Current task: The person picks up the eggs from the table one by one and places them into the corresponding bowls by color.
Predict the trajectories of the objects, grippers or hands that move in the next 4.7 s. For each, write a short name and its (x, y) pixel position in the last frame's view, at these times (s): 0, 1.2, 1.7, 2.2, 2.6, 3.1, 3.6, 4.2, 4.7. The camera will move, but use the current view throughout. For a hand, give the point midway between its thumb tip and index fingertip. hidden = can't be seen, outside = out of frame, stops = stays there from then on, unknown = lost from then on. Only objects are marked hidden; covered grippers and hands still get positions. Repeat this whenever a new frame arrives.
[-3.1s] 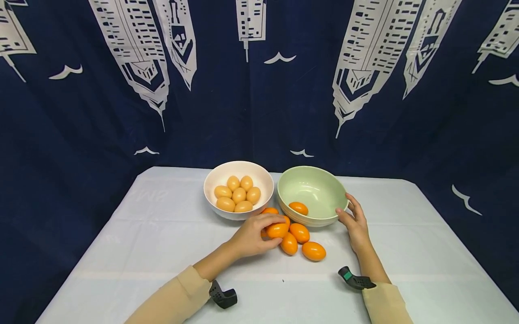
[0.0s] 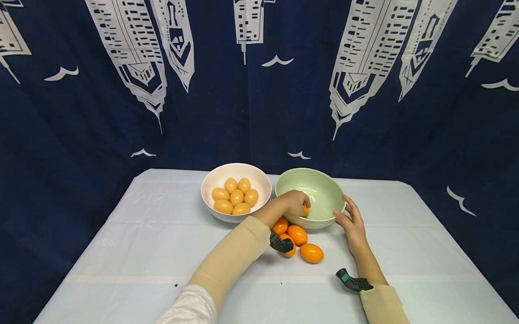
orange egg: (262, 235) (262, 235) (262, 235) (259, 234) (260, 238) (260, 238) (263, 230) (276, 220) (285, 211)
left hand: (312, 211) (298, 209) (284, 224) (274, 232) (274, 237) (273, 237) (275, 229) (288, 219) (296, 209)

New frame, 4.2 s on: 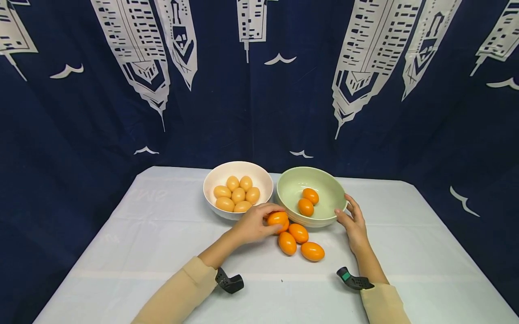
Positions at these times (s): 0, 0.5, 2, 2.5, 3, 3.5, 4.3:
orange egg: (277, 219) (286, 209) (301, 196) (301, 197) (300, 203) stops
left hand: (289, 218) (298, 208) (313, 193) (313, 195) (310, 202) (308, 206) (311, 199)

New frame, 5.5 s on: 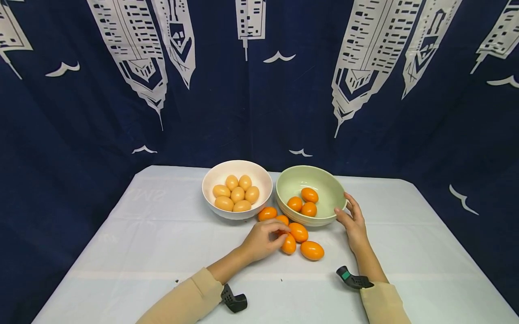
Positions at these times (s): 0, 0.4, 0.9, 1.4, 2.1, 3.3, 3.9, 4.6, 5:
orange egg: (288, 243) (287, 245) (287, 249) (287, 251) (287, 251) (291, 215) (299, 201) (307, 204) (307, 205)
left hand: (294, 235) (296, 241) (299, 252) (299, 256) (299, 255) (303, 217) (311, 203) (320, 205) (319, 207)

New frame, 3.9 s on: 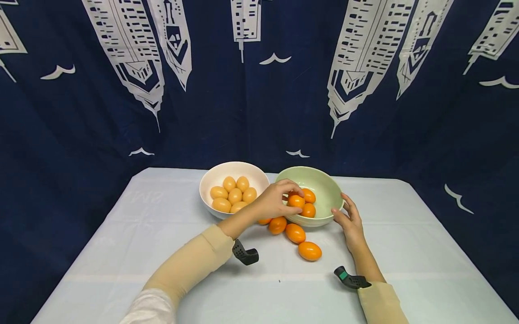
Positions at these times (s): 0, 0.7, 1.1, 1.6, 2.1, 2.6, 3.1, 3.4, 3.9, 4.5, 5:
left hand: (308, 204) (317, 206) (316, 207) (312, 211) (310, 211) (313, 206) (311, 203) (300, 205) (282, 215) (281, 221) (279, 225)

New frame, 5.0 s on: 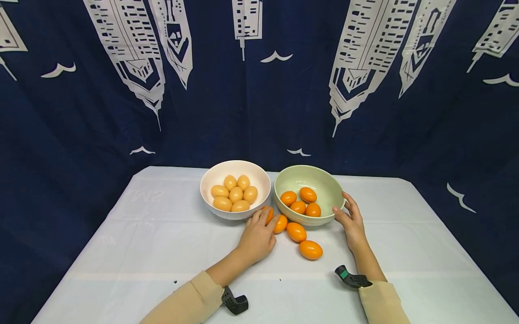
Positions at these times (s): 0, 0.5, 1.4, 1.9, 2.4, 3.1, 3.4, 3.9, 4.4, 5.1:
orange egg: (267, 215) (260, 218) (264, 229) (271, 222) (282, 215) (295, 207) (297, 201) (304, 196) (305, 197) hidden
left hand: (280, 224) (273, 223) (277, 226) (284, 221) (295, 213) (308, 203) (311, 199) (315, 194) (316, 198) (310, 202)

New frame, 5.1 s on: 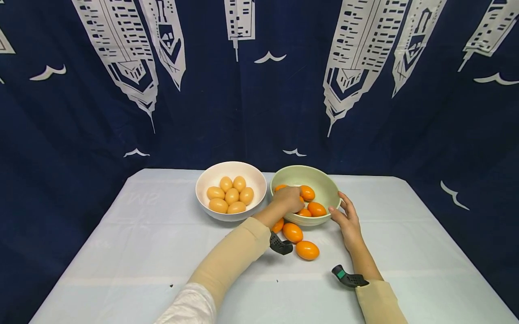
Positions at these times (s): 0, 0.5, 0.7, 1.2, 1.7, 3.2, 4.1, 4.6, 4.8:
orange egg: (307, 250) (307, 250) (307, 250) (307, 250) (307, 250) (308, 254) (309, 254) (310, 243) (309, 237)
left hand: (306, 202) (308, 200) (310, 195) (304, 198) (305, 214) (322, 255) (321, 255) (321, 244) (320, 238)

